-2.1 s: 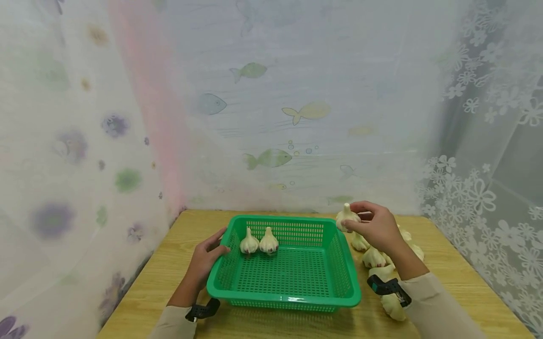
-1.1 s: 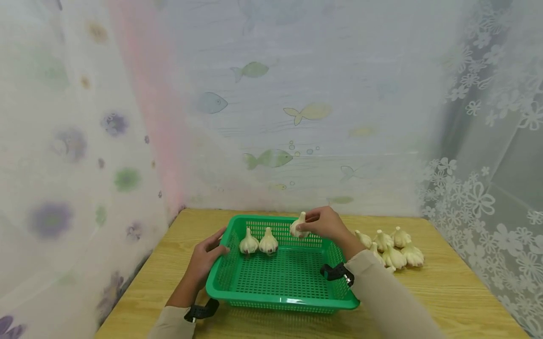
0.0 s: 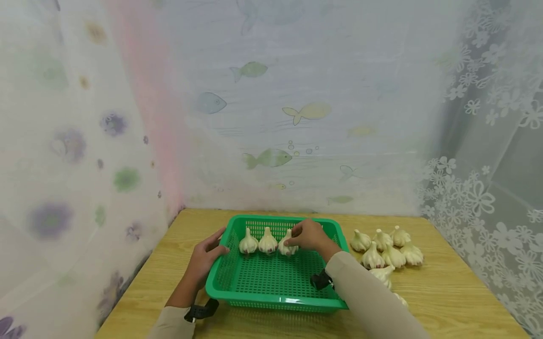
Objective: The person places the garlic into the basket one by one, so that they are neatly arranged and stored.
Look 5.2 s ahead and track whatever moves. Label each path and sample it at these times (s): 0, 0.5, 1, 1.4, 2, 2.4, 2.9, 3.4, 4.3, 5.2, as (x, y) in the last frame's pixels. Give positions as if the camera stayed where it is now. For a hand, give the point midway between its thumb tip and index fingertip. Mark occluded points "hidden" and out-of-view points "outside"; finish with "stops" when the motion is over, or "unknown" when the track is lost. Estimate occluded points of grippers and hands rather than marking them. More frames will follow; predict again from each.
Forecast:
right hand: (284, 240) (284, 244) (283, 244) (284, 242) (289, 233) (305, 229) (328, 233) (346, 241) (375, 269) (394, 281)

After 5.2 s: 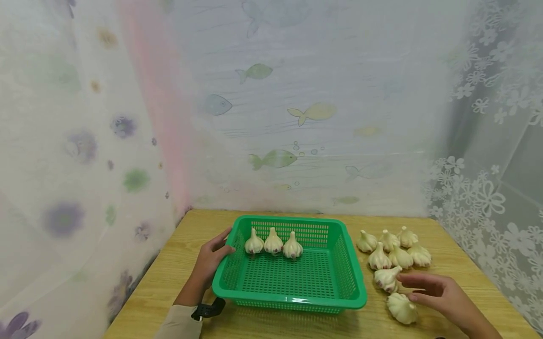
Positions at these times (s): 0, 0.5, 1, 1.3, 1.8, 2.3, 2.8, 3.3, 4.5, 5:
white garlic bulb: (402, 308) (402, 308) (402, 309) (403, 308) (404, 305) (405, 293) (391, 276) (379, 261) (339, 238) (327, 236)
right hand: (402, 282) (405, 291) (403, 300) (403, 298) (404, 294) (406, 280) (394, 266) (381, 254) (339, 230) (327, 227)

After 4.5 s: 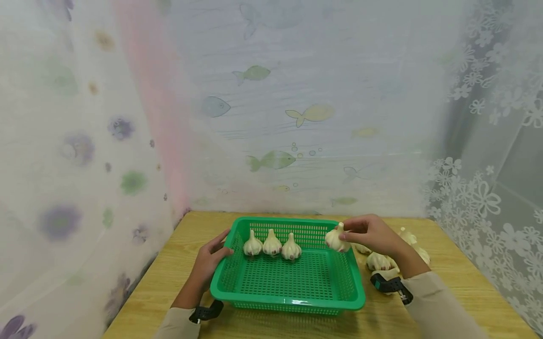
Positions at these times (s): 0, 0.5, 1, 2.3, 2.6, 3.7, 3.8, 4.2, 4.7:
white garlic bulb: (337, 239) (325, 237) (319, 236) (314, 250) stops
right hand: (338, 231) (325, 229) (316, 229) (308, 244) (309, 250) (316, 254) (316, 253) (310, 248) (314, 232)

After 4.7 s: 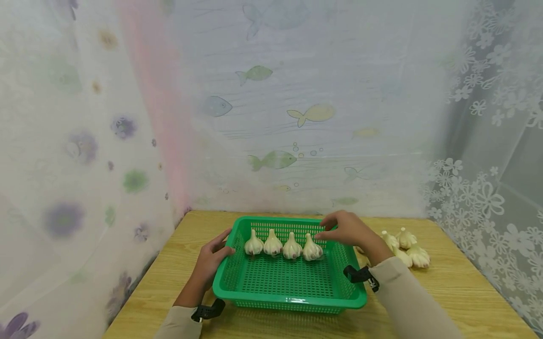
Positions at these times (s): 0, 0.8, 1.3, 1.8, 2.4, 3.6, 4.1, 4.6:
white garlic bulb: (419, 257) (419, 257) (419, 257) (419, 257) (419, 255) (424, 254) (429, 252) (426, 247)
right hand: (315, 232) (361, 222) (406, 227) (420, 239) (418, 247) (427, 247) (432, 246) (428, 243)

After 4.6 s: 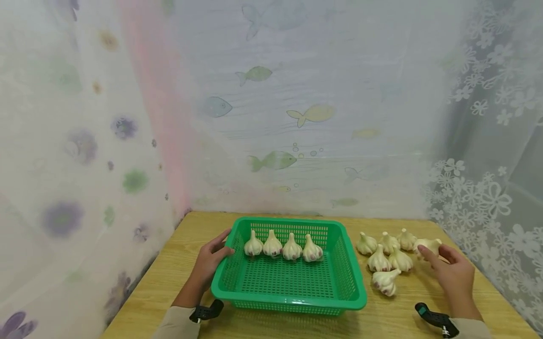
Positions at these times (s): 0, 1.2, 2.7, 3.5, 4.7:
white garlic bulb: (426, 249) (393, 222) (317, 218) (288, 235) (255, 257)
right hand: (429, 245) (394, 218) (314, 213) (284, 229) (251, 250)

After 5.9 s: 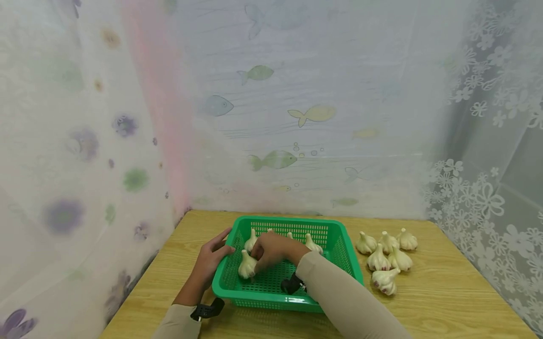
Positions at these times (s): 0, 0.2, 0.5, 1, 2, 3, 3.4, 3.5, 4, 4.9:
right hand: (250, 268) (250, 265) (252, 266) (254, 267) (256, 251) (303, 239) (328, 236) (335, 236) (370, 240) (400, 250)

